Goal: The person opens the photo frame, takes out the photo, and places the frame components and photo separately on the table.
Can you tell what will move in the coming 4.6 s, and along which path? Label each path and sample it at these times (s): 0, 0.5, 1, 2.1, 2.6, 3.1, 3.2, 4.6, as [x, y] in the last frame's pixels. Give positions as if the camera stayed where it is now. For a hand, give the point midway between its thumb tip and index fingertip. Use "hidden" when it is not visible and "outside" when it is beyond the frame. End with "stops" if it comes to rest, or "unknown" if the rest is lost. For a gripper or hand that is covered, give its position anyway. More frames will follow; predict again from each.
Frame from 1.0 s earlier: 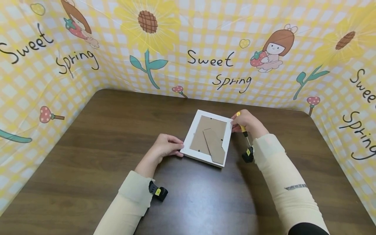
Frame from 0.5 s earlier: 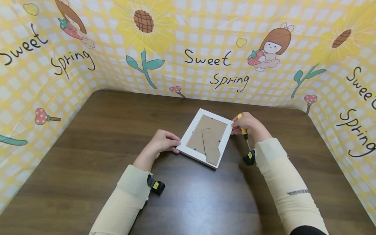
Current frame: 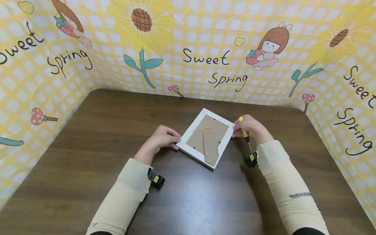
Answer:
yellow-handled screwdriver: [246, 134] [248, 139] [250, 142] [238, 120] [231, 118] [231, 118] [231, 118] [251, 141]
left hand: [175, 140] [175, 137] [176, 133] [174, 136] [175, 136] [176, 135] [176, 134] [182, 122]
right hand: [226, 127] [227, 132] [229, 134] [221, 119] [220, 122] [222, 123] [222, 123] [230, 136]

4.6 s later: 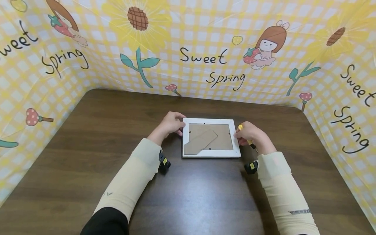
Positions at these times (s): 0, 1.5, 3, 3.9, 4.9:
yellow-handled screwdriver: [249, 140] [256, 130] [213, 127] [210, 128] [198, 120]
left hand: [180, 121] [175, 124] [179, 136] stops
right hand: [228, 136] [238, 112] [223, 119] [219, 120] [201, 107]

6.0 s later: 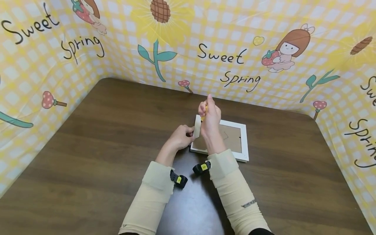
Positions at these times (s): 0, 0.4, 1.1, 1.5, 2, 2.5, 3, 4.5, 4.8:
yellow-handled screwdriver: [203, 117] [214, 119] [229, 122] [249, 118] [265, 131] [261, 137] [260, 138] [264, 148] [264, 150]
left hand: [189, 132] [189, 132] [188, 134] [184, 136] [182, 138] [185, 141] [189, 141] [187, 127] [188, 125]
right hand: [202, 103] [219, 106] [243, 111] [251, 99] [244, 115] [237, 126] [238, 128] [242, 136] [242, 138]

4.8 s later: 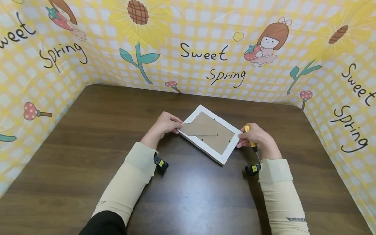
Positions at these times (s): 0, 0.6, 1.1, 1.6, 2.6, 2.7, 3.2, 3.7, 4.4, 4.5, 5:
yellow-handled screwdriver: [253, 144] [255, 148] [258, 145] [249, 128] [234, 126] [233, 126] [232, 125] [234, 128] [237, 134] [238, 135] [243, 143]
left hand: [176, 125] [178, 124] [177, 121] [175, 132] [185, 135] [185, 135] [185, 133] [184, 131] [183, 127] stops
right hand: [231, 135] [232, 139] [235, 137] [227, 120] [216, 123] [216, 123] [219, 125] [220, 126] [221, 131] stops

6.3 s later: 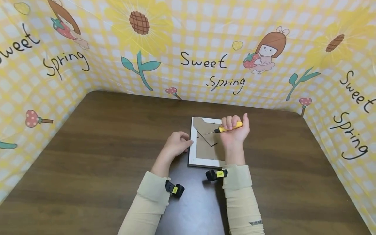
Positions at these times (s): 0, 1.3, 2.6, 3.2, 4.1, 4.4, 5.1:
yellow-handled screwdriver: [223, 129] [217, 133] [206, 126] [201, 124] [215, 128] [216, 129] [229, 123]
left hand: [185, 140] [187, 139] [188, 140] [187, 139] [186, 139] [186, 139] [180, 148]
right hand: [234, 120] [225, 126] [206, 117] [196, 117] [222, 118] [225, 119] [236, 108]

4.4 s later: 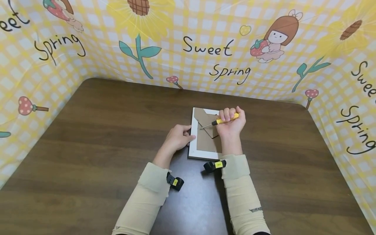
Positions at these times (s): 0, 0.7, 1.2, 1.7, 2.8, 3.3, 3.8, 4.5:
yellow-handled screwdriver: [219, 121] [233, 115] [244, 113] [235, 107] [232, 113] [239, 118] [245, 123] [250, 134]
left hand: [187, 131] [181, 140] [183, 148] [183, 148] [183, 145] [179, 141] [177, 135] [176, 129]
right hand: [228, 112] [241, 100] [227, 97] [222, 110] [222, 117] [224, 120] [227, 121] [230, 129]

